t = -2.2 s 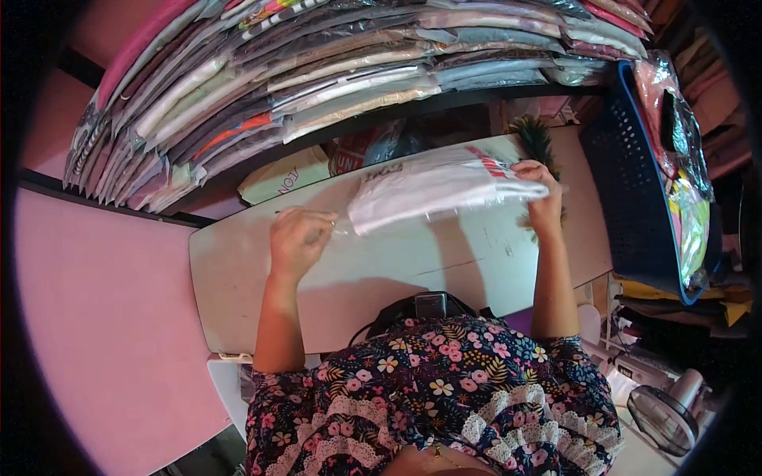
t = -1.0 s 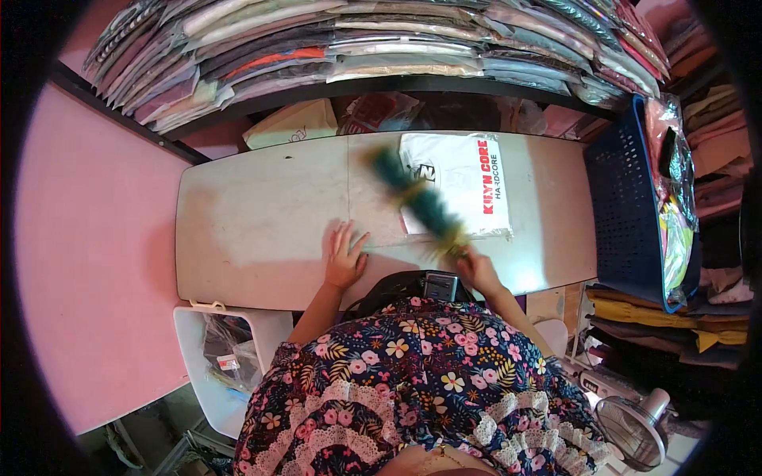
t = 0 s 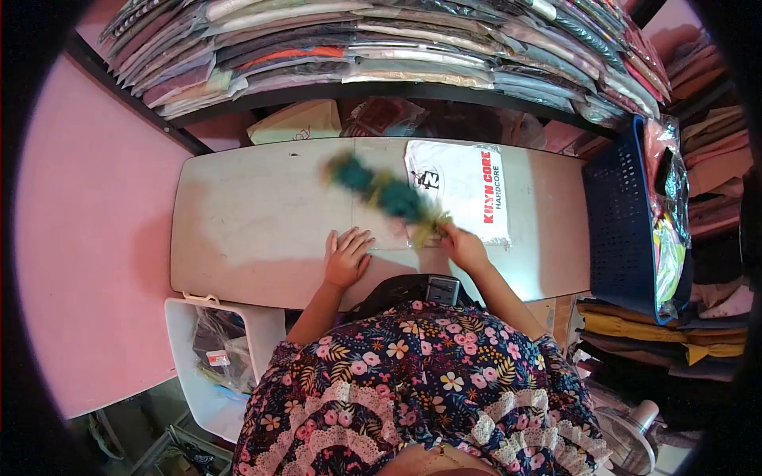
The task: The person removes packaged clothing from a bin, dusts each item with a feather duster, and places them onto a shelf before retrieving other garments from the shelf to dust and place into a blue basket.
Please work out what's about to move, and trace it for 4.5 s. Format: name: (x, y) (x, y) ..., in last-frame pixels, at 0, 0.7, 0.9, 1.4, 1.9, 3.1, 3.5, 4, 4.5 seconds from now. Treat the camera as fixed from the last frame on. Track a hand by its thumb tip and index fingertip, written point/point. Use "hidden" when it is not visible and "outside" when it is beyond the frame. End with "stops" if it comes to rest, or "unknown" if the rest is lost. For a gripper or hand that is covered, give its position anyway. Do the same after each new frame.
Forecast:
green and yellow feather duster: (395, 198) (446, 189) (457, 197) (459, 217) (511, 213) (402, 243) (389, 221) (389, 243) (416, 216)
right hand: (446, 241)/(445, 227) (477, 247)/(479, 232) (491, 255)/(495, 239) (489, 273)/(492, 259) (514, 271)/(519, 262) (463, 275)/(459, 258) (447, 255)/(443, 237) (449, 270)/(442, 253) (466, 264)/(466, 249)

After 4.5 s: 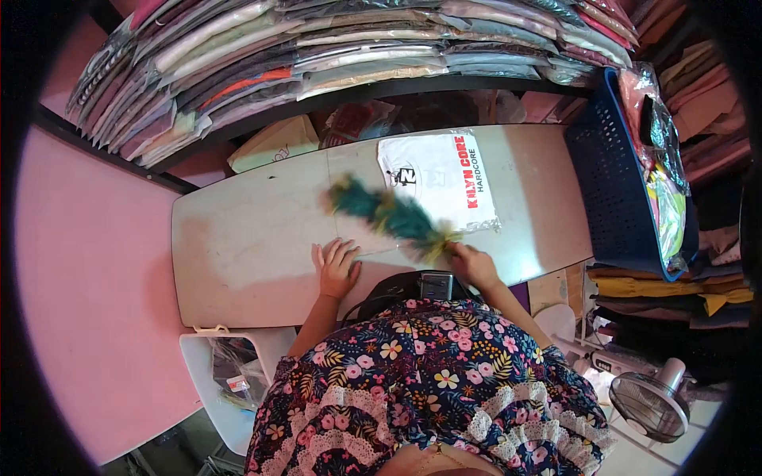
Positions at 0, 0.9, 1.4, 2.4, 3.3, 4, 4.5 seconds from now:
white printed T-shirt in clear plastic bag: (436, 182) (413, 208) (406, 211) (366, 205) (383, 194) (402, 225) (456, 164)
green and yellow feather duster: (399, 218) (533, 174) stops
left hand: (358, 263)/(358, 250) (328, 278)/(323, 269) (348, 248)/(348, 246) (333, 256)/(327, 251) (339, 259)/(343, 237) (349, 206)/(331, 188) (400, 176)/(398, 161)
right hand: (454, 259)/(453, 245) (410, 167)/(409, 159) (372, 159)/(376, 151) (427, 215)/(427, 208) (443, 213)/(441, 202) (445, 189)/(461, 168) (511, 152)/(505, 143)

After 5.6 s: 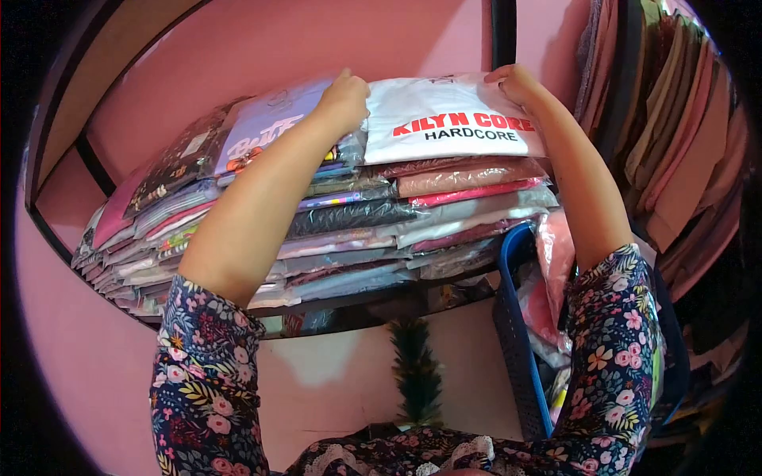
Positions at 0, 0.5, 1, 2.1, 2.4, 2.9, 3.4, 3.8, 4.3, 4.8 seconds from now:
green and yellow feather duster: (417, 381) (417, 381) (417, 381) (417, 381) (417, 381) (417, 392) (327, 379) (297, 395) (269, 391) (315, 384)
pink shirt in clear plastic bag: (555, 250) (555, 250) (553, 275) (310, 359) (243, 421) (260, 413) (230, 403) stops
left hand: (359, 114)/(364, 97) (365, 119)/(373, 103) (299, 351)/(310, 338) (176, 404)/(182, 387) (252, 446)/(255, 427) (267, 430)/(263, 406) (217, 413)/(212, 401) (219, 418)/(203, 403) (219, 420)/(215, 411) (215, 420)/(212, 413)
right hand: (503, 82)/(484, 78) (494, 67)/(498, 63) (525, 259)/(552, 237) (323, 398)/(328, 368) (344, 419)/(353, 406) (400, 447)/(412, 437) (310, 448)/(321, 436) (306, 448)/(308, 438) (285, 445)/(286, 435) (314, 435)/(316, 425)

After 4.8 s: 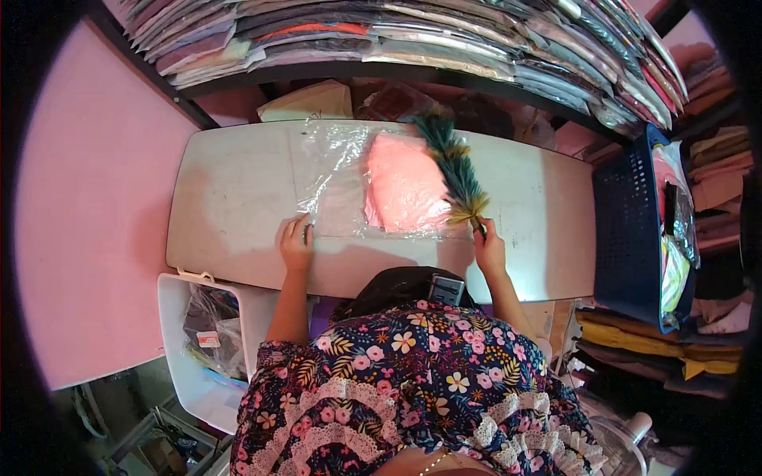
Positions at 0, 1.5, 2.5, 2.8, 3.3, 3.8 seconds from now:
green and yellow feather duster: (457, 174) (384, 201) (425, 176) (482, 164) (460, 171) (424, 205)
left hand: (310, 227)/(307, 216) (339, 252)/(344, 235) (343, 247)/(349, 233) stops
right hand: (477, 231)/(480, 219) (441, 245)/(435, 229) (483, 235)/(480, 218) (508, 227)/(510, 211) (491, 242)/(500, 230) (478, 259)/(485, 258)

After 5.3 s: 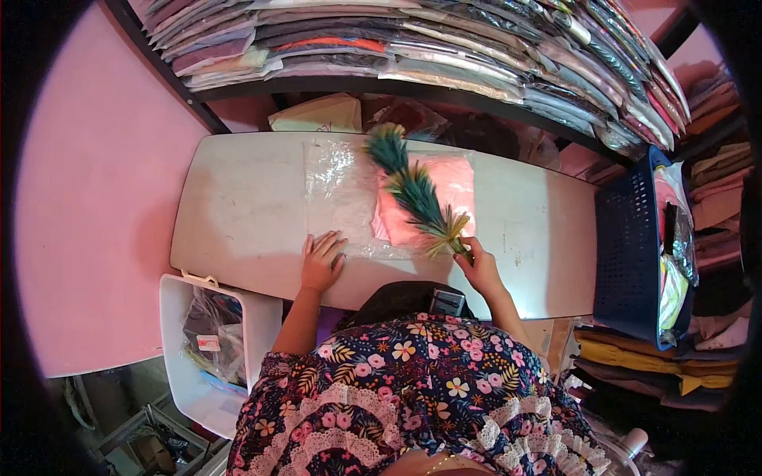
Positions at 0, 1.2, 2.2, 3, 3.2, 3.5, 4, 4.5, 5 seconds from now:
green and yellow feather duster: (417, 198) (377, 205) (472, 203) (458, 179) (400, 232) (405, 206) (427, 194) (552, 221) (567, 229)
left hand: (342, 257)/(345, 241) (337, 261)/(340, 248) (354, 250)/(348, 225) (350, 244)/(343, 220) unknown
right hand: (457, 253)/(462, 241) (428, 246)/(426, 232) (495, 266)/(499, 254) (482, 242)/(485, 228) (464, 263)/(459, 248) (458, 252)/(456, 236) (470, 243)/(470, 230) (541, 256)/(553, 247) (461, 191)/(466, 186)

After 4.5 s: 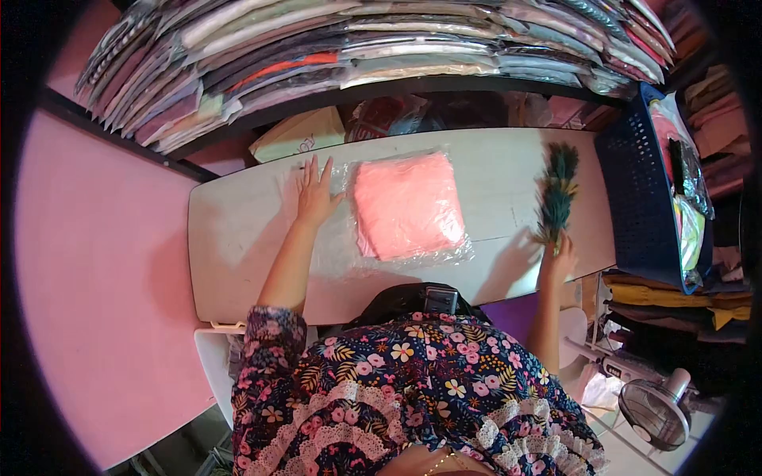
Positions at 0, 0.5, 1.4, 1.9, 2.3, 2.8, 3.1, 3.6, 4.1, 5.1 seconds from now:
green and yellow feather duster: (556, 202) (573, 209) (535, 218) (492, 186) (403, 255) (384, 265) (381, 259) (423, 192) (498, 180) (432, 243)
pink shirt in clear plastic bag: (406, 207) (429, 218) (427, 210) stops
left hand: (342, 193)/(329, 160) (376, 223)/(365, 214) (384, 278)/(378, 255) (345, 281)/(343, 263) (336, 278)/(324, 261) (350, 288)/(342, 267) (347, 287)/(346, 270) (349, 280)/(348, 263) (349, 276)/(348, 260) (333, 271)/(334, 255)
right hand: (551, 242)/(561, 231) (457, 194)/(461, 185) (509, 279)/(515, 263) (509, 267)/(514, 249) (464, 296)/(457, 282) (451, 288)/(441, 273) (447, 276)/(436, 261) (480, 239)/(477, 223) (521, 241)/(524, 227) (503, 273)/(496, 258)

